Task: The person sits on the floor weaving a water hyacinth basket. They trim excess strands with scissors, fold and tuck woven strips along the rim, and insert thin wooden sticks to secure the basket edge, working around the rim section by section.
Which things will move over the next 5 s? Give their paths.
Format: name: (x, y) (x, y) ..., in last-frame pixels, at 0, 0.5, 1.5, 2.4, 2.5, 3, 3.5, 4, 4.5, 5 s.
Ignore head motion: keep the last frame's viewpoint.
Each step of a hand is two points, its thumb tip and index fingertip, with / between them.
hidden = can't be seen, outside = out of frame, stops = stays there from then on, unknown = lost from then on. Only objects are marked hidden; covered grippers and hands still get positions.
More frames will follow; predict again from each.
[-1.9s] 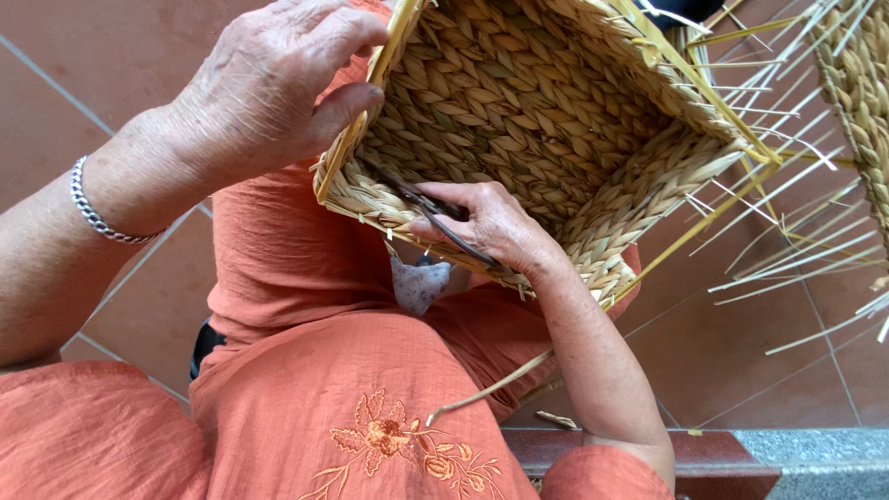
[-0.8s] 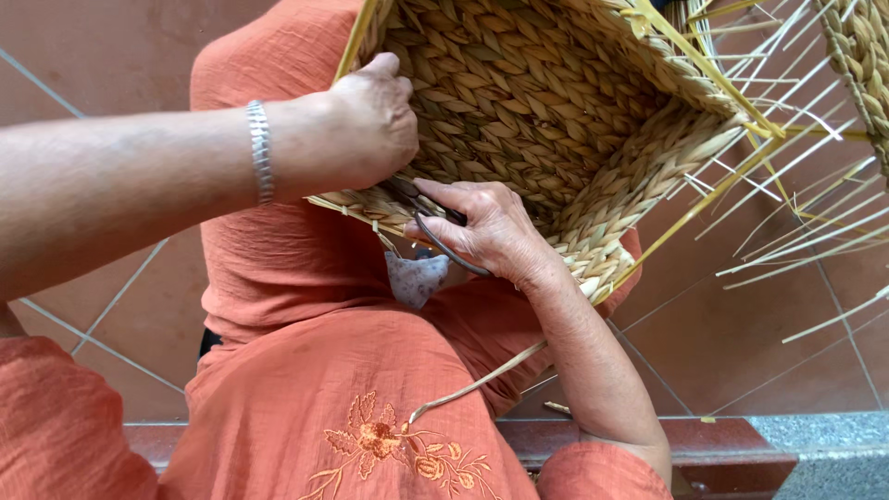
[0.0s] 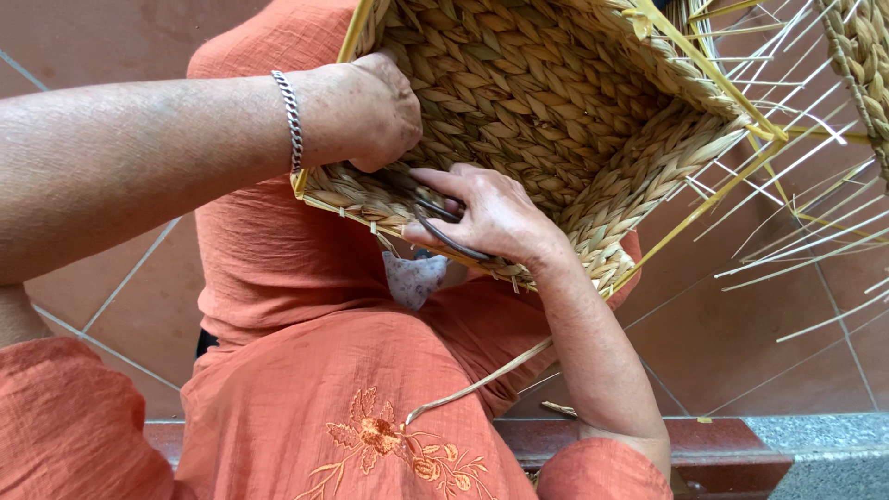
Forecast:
woven water hyacinth basket: (525, 118) (525, 121) (522, 111) (532, 115) (532, 115) (532, 113) (520, 105) (483, 118) (475, 112) (470, 104)
dark metal scissors: (424, 206) (412, 209) (682, 263) (567, 23) (565, 28) (549, 22) (709, 244) (565, 324) (645, 328) (648, 283)
left hand: (372, 149)/(374, 145) (376, 155)/(378, 148) (480, 63)/(478, 29) outside outside outside (529, 3)/outside (419, 229)/(427, 221) (469, 210)/(447, 196) (614, 168)/(615, 167)
right hand: (410, 236)/(417, 169) (400, 229)/(406, 186) (691, 329)/(681, 217) (542, 35)/outside (541, 51)/(560, 12) (520, 33)/(534, 5) (692, 225)/(719, 172) (561, 298)/(558, 309) (675, 334)/(650, 305) (698, 300)/(625, 254)

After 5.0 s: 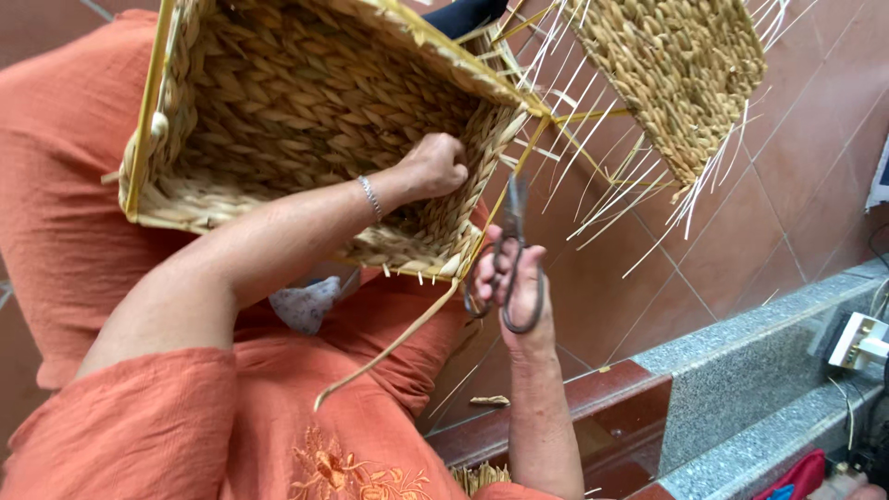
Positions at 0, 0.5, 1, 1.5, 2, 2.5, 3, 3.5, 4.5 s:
woven water hyacinth basket: (326, 128) (326, 121) (330, 120) (324, 117) (322, 118) (325, 116) (326, 115) (320, 117) (345, 139)
dark metal scissors: (510, 250) (461, 211) (462, 207) (451, 207) (455, 215) (456, 197) (450, 191) (475, 203) hidden
left hand: (466, 165)/(468, 165) (470, 139)/(470, 150) (474, 133)/(475, 151) (458, 105)/(457, 107) (449, 157)/(437, 159) (476, 124)/(469, 122) (480, 128)/(471, 122) (461, 97)/(447, 94) (270, 220)/(271, 211)
right hand: (545, 252)/(489, 232) (490, 198)/(442, 201) (494, 197)/(442, 195) (468, 193)/(433, 190) (489, 193)/(438, 195) (482, 169)/(444, 182) (476, 147)/(446, 171) (496, 200)/(463, 190) (615, 351)/(622, 340)

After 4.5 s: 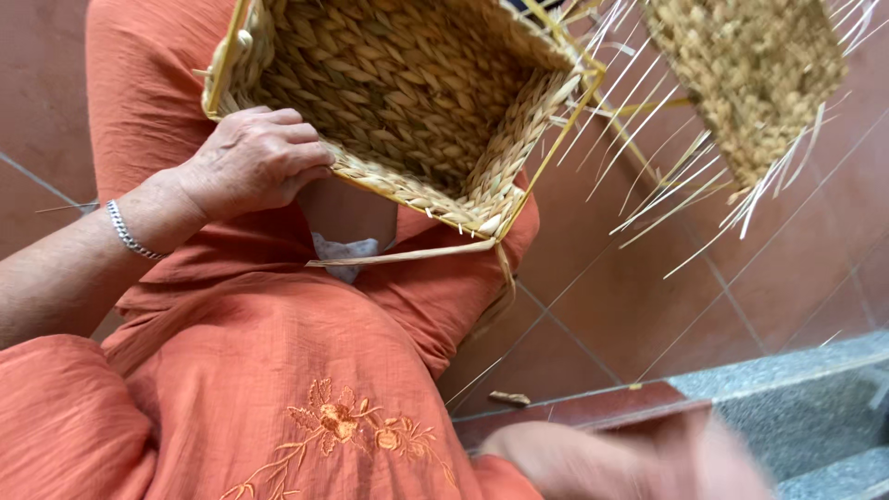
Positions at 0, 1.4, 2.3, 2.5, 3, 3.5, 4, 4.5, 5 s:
woven water hyacinth basket: (400, 100) (413, 89) (410, 62) (391, 104) (450, 132) (450, 114) (458, 126) (468, 133) (464, 121)
long water hyacinth strand: (403, 256) (403, 256) (403, 256) (403, 256) (403, 256) (403, 256) (232, 51) (322, 29) (341, 51)
left hand: (322, 170)/(324, 161) (392, 180)/(406, 154) (473, 205)/(468, 199) (472, 152)/(476, 141) (395, 126)/(412, 115) (333, 143)/(351, 108) (380, 144)/(381, 139) (350, 35)/(357, 39) outside

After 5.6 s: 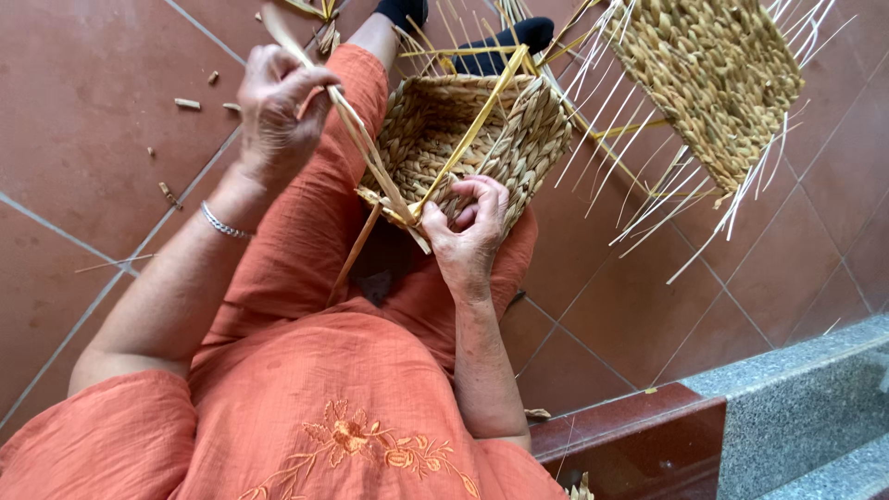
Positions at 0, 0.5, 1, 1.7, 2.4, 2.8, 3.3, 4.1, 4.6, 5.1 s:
long water hyacinth strand: (340, 108) (364, 167) (376, 166) (377, 173) (395, 175) (489, 237) (478, 225) (471, 188) (371, 136) (379, 134)
left hand: (335, 79)/(336, 74) (394, 187)/(393, 179) (412, 202)/(403, 193) (417, 199)/(419, 194) (416, 191)/(417, 193) (399, 204)/(412, 197) (419, 220)/(418, 207) (426, 212)/(416, 186) (360, 113)/(363, 115) (368, 96)/(373, 78)
right hand: (429, 207)/(453, 191) (427, 208)/(448, 198) (427, 213)/(444, 202) (431, 216)/(436, 198) (444, 211)/(449, 214) (563, 269)/(565, 273) (465, 223)/(477, 203) (500, 192)/(460, 185) (440, 205)/(446, 191) (436, 204)/(445, 190)

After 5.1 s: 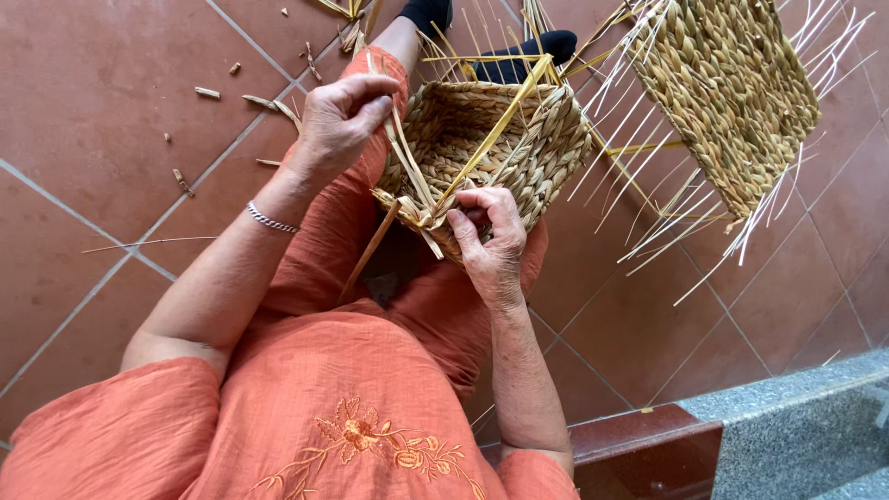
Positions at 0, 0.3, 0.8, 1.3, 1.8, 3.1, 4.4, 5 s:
long water hyacinth strand: (396, 136) (393, 119) (386, 153) (404, 174) (418, 178) (479, 233) (510, 231) (453, 188)
left hand: (390, 98)/(396, 81) (375, 100)/(388, 75) (378, 133)/(388, 147) (415, 192)/(421, 175) (433, 206)/(433, 192) (434, 204)/(445, 202) (440, 215)/(438, 210) (448, 221)/(431, 210)
right hand: (450, 211)/(461, 198) (449, 211)/(458, 197) (441, 208)/(456, 199) (446, 209)/(456, 208) (447, 216)/(454, 208) (532, 262)/(538, 266) (569, 239)/(576, 213) (460, 175)/(475, 169)

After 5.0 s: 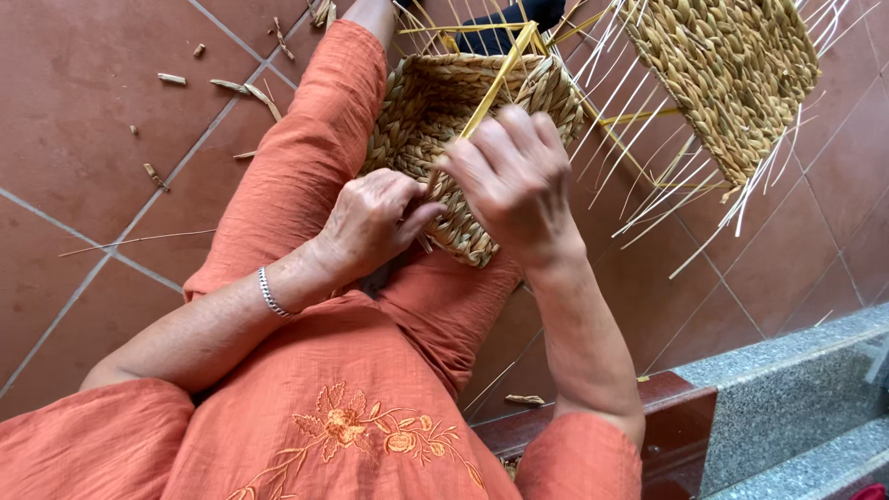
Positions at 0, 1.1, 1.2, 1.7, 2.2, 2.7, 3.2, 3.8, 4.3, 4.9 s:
long water hyacinth strand: (438, 174) (369, 265) (363, 274) (356, 235) (407, 129) (378, 131) (390, 160) (400, 170) (404, 173) (406, 175)
left hand: (435, 207)/(418, 195) (406, 227)/(415, 207) (401, 245)/(416, 219) (403, 200)/(411, 183) (412, 119)/(392, 57) (384, 114)/(379, 97) (392, 155)/(402, 165) (422, 197)/(420, 177) (422, 189)/(425, 177) (420, 197)/(434, 189)
right hand: (445, 159)/(459, 152) (434, 199)/(444, 173) (431, 196)/(432, 175) (440, 166)/(446, 169) (443, 183)/(455, 170) (435, 196)/(455, 179) (436, 197)/(453, 186) (436, 201)/(450, 194) stops

